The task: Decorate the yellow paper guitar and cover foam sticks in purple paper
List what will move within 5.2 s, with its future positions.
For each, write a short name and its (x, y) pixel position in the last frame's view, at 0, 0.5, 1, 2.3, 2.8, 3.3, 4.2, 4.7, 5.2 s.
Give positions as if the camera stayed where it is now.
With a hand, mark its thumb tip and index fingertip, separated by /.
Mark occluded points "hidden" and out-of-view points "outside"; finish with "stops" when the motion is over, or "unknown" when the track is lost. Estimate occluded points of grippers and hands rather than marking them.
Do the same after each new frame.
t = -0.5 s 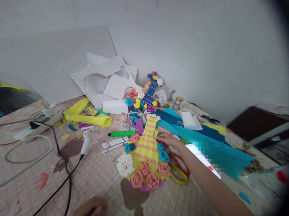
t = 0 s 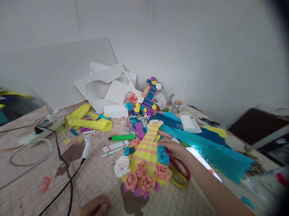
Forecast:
yellow paper guitar with flowers: (147, 156) (145, 156) (151, 159) (118, 94) (122, 100) (121, 101) stops
white foam stick: (89, 132) (89, 132) (89, 132) (89, 132) hidden hidden hidden (90, 133) (80, 130)
right hand: (157, 143)/(157, 145) (158, 148)/(157, 147) (161, 144)/(160, 145) (179, 140)/(179, 143) (176, 141)/(176, 146) (175, 140)/(174, 145) (176, 144)/(177, 146) stops

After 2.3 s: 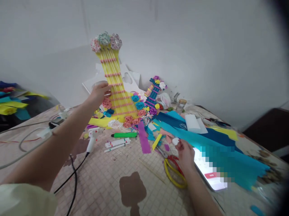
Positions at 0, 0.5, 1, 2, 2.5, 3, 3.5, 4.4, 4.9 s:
yellow paper guitar with flowers: (118, 93) (124, 99) stops
white foam stick: (93, 129) hidden hidden hidden (95, 130) (85, 126) (125, 152) (117, 165) (100, 186)
left hand: (112, 86)/(111, 87) (123, 86)/(122, 86) (121, 93)/(120, 91) (85, 125)/(85, 122) (95, 131)/(95, 128) (85, 130)/(85, 128) (119, 156)/(121, 151) (118, 162)/(118, 164) (97, 181)/(101, 179)
right hand: (180, 140)/(180, 143) (177, 141)/(176, 146) (175, 139)/(175, 144) (176, 143)/(177, 145) (176, 144)/(177, 145) (176, 143)/(177, 145) (140, 157)/(139, 148) (145, 157)/(144, 157) (125, 136)/(125, 133)

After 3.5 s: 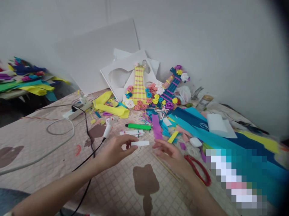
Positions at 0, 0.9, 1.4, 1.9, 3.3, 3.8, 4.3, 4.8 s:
white foam stick: (140, 143) (131, 154) (114, 170) (114, 162) (140, 153) stops
green utility knife: (139, 127) (139, 127) (136, 126) (152, 119) (182, 125) (183, 127) stops
bunch of white markers: (131, 133) (131, 133) (131, 133) (131, 133) (137, 129) (134, 127) stops
left hand: (136, 147)/(138, 142) (134, 152)/(133, 153) (115, 166)/(117, 165) (116, 159)/(117, 160) (137, 138)/(139, 133) (134, 134)/(135, 129) (135, 123)/(134, 118) (174, 141)/(172, 140)
right hand: (158, 151)/(155, 142) (160, 151)/(158, 151) (139, 127)/(139, 124) (152, 123)/(150, 121) (180, 127)/(177, 131) (181, 128)/(177, 133) (183, 127)/(176, 131) (184, 127)/(178, 130)

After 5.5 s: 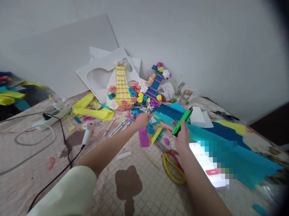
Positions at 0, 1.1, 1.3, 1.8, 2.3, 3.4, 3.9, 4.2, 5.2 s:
white foam stick: (124, 155) (135, 140) (133, 141) (133, 147) (129, 143) (130, 138) (125, 142) stops
green utility knife: (182, 122) (151, 130) (144, 138) (145, 144) (150, 138) (143, 148) (135, 157) stops
left hand: (152, 119)/(151, 116) (133, 138)/(132, 139) (131, 140)/(130, 139) (132, 145)/(132, 146) (126, 139)/(127, 144) (127, 135)/(129, 145) (122, 138)/(123, 152) stops
right hand: (182, 120)/(177, 123) (150, 131)/(149, 135) (137, 143)/(140, 141) (137, 148)/(140, 146) (147, 144)/(144, 143) (140, 154)/(139, 149) (132, 160)/(134, 154) stops

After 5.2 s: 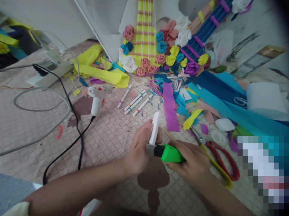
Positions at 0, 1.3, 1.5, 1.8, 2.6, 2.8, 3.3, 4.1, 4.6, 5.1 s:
white foam stick: (154, 128) (158, 133) (158, 133) (154, 134) (154, 128) (154, 129) (155, 128) (159, 132) stops
green utility knife: (170, 154) (172, 157) (172, 157) (183, 146) (173, 153) (173, 153) (173, 153) (174, 155) (175, 153) (176, 151)
left hand: (150, 121)/(153, 143) (154, 127)/(155, 149) (153, 127)/(155, 149) (149, 125)/(154, 147) (150, 123)/(152, 145) (151, 123)/(153, 145) (150, 123)/(152, 144) (154, 126)/(155, 147) (153, 125)/(154, 147) (152, 126)/(154, 146)
right hand: (166, 159)/(168, 146) (167, 165)/(170, 153) (167, 165)/(171, 153) (174, 152)/(177, 143) (168, 162)/(173, 150) (167, 162)/(173, 152) (167, 161)/(173, 153) (168, 163)/(174, 154) (169, 161)/(175, 151) (170, 159)/(175, 149)

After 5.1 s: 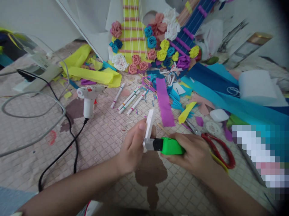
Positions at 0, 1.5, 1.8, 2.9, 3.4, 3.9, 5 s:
white foam stick: (149, 128) (152, 131) (151, 131) (153, 135) (153, 135) (154, 137) (155, 138)
green utility knife: (170, 146) (172, 147) (173, 146) (175, 145) (174, 147) (174, 146) (176, 145)
left hand: (142, 123)/(147, 142) (145, 127)/(150, 147) (143, 127)/(150, 147) (146, 130)/(155, 148) (145, 130)/(153, 148) (147, 132)/(156, 150) (152, 134)/(157, 149)

